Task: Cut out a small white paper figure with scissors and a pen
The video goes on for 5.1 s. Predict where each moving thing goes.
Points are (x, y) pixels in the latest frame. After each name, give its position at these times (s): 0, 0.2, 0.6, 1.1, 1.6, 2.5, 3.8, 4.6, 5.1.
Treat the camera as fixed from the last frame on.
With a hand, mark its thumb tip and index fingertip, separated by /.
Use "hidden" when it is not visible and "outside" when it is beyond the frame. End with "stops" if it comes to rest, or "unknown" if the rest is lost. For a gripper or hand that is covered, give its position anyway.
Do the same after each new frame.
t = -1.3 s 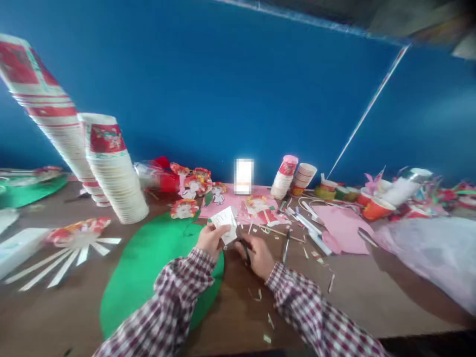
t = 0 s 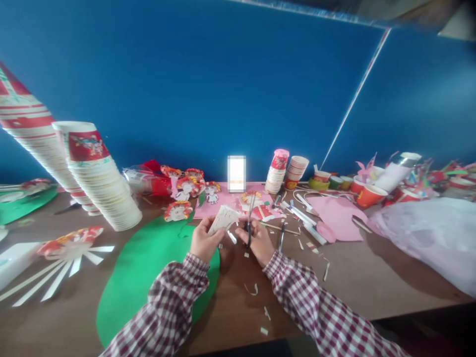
white paper cutout piece: (225, 219) (229, 220) (230, 222) (233, 216) (229, 222) (214, 211) (213, 211) (223, 217) (223, 218)
black-handled scissors: (249, 225) (252, 224) (257, 223) (257, 221) (254, 224) (250, 224) (237, 247) stops
left hand: (227, 228)/(221, 219) (230, 230)/(224, 221) (229, 229)/(223, 224) (220, 221)/(217, 222) (225, 223)/(223, 220) (211, 219)/(207, 216) (212, 219)/(207, 219) (220, 223)/(216, 219) (221, 223)/(217, 219)
right hand: (237, 231)/(241, 222) (240, 227)/(244, 219) (245, 225)/(248, 216) (246, 224)/(248, 218) (241, 230)/(243, 219) (242, 227)/(242, 220) (230, 251)/(228, 246) stops

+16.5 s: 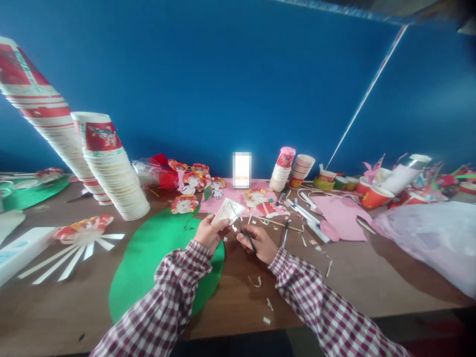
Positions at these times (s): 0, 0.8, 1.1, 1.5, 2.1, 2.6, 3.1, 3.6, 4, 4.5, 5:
left hand: (231, 219)/(225, 215) (229, 217)/(224, 215) (230, 217)/(225, 215) (230, 217)/(225, 215) (232, 219)/(228, 216) (232, 218)/(227, 216) (232, 219)/(229, 217) (233, 220)/(232, 218) (234, 221)/(232, 219) (237, 223)/(235, 221) (238, 224)/(236, 223)

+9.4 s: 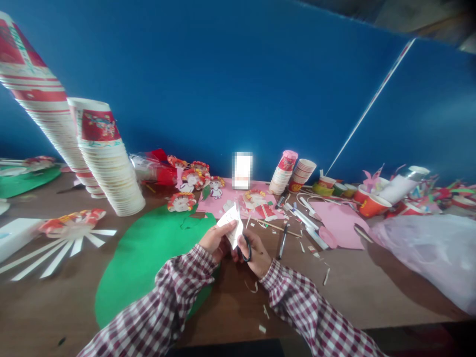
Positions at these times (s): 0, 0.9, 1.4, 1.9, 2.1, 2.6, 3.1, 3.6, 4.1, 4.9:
white paper cutout piece: (231, 224) (231, 224) (231, 223) (223, 223) (228, 222) (232, 225) (234, 223) (234, 218) (212, 204) (227, 214)
black-handled scissors: (245, 240) (244, 240) (243, 237) (251, 224) (255, 222) (257, 224) (254, 225) (257, 223) (242, 239) (240, 235)
left hand: (237, 221)/(238, 228) (236, 221)/(239, 231) (236, 220)/(238, 234) (228, 218)/(228, 220) (234, 227)/(232, 224) (236, 231)/(234, 224) (234, 227)/(231, 221) (237, 226)/(233, 221) (216, 211)/(213, 210) (231, 219)/(225, 216)
right hand: (239, 237)/(228, 237) (238, 235)/(229, 238) (237, 235)/(230, 240) (244, 226)/(239, 227) (245, 226)/(246, 221) (247, 226)/(247, 221) (243, 230)/(244, 222) (246, 226)/(248, 221) (233, 241)/(233, 235) (233, 241)/(229, 236)

